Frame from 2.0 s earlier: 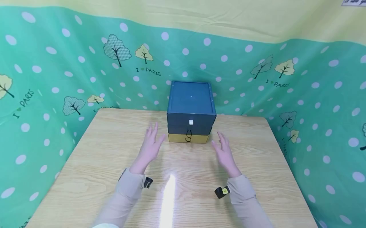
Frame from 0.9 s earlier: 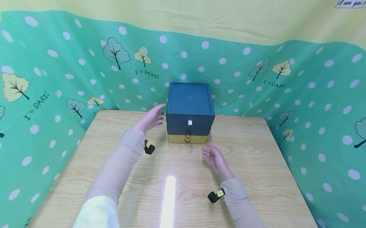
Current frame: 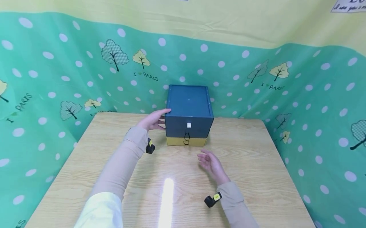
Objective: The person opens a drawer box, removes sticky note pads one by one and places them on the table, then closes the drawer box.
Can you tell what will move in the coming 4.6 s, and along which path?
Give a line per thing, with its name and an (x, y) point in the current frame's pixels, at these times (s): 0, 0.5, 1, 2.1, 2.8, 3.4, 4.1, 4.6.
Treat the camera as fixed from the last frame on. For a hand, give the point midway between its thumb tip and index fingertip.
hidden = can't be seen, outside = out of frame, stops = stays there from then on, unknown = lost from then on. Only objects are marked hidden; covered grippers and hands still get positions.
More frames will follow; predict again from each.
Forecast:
right hand: (202, 152) (199, 145) (191, 132) (185, 125) (185, 126) (185, 127) (185, 129) (186, 132)

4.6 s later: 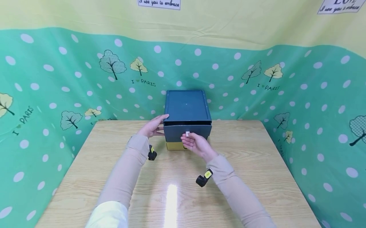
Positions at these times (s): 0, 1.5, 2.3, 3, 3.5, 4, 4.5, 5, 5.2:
dark blue drawer with white pull tab: (188, 129) (188, 133) (189, 135) (188, 137) (189, 138) (189, 139) stops
right hand: (184, 135) (184, 144) (185, 146) (184, 151) (185, 153) (184, 155) (184, 158) (184, 161) (183, 162)

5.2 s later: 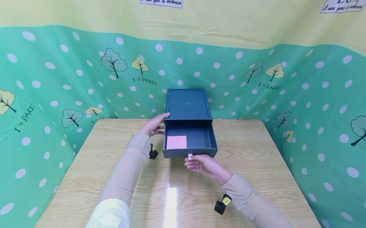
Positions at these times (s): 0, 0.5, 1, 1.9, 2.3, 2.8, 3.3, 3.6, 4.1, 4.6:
right hand: (184, 161) (184, 162) (185, 165) (185, 170) (185, 171) (184, 172) (185, 179) (186, 184) (190, 170) (189, 145)

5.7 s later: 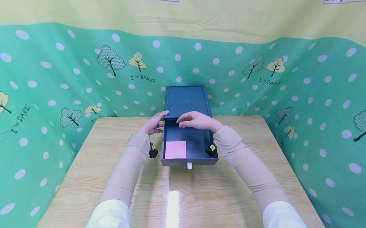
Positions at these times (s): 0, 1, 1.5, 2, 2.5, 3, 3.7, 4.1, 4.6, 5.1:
right hand: (176, 124) (174, 142) (175, 146) (177, 149) (177, 149) (177, 150) (178, 145) (178, 143) (179, 141) (181, 139)

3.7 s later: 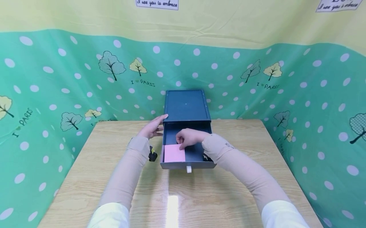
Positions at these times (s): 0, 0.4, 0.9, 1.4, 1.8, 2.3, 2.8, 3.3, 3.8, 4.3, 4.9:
pink sticky note pad: (174, 153) (175, 153) (175, 152) (177, 150) (177, 148) (177, 144) (180, 141) (183, 133) (190, 131) (199, 129) (213, 129)
right hand: (177, 148) (177, 146) (178, 144) (180, 141) (182, 140) (182, 136) (185, 133) (189, 127) (195, 124) (204, 121) (218, 123)

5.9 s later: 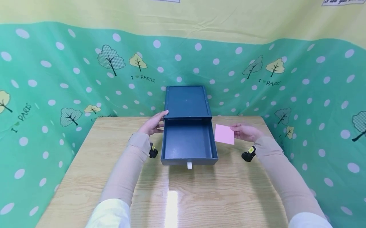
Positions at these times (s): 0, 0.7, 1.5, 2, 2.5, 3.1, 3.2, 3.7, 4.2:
pink sticky note pad: (225, 134) (230, 140) (238, 149) (235, 149) stops
right hand: (229, 129) (234, 136) (243, 144) (240, 144) (240, 143) (238, 146) (238, 145) (242, 141) (241, 139)

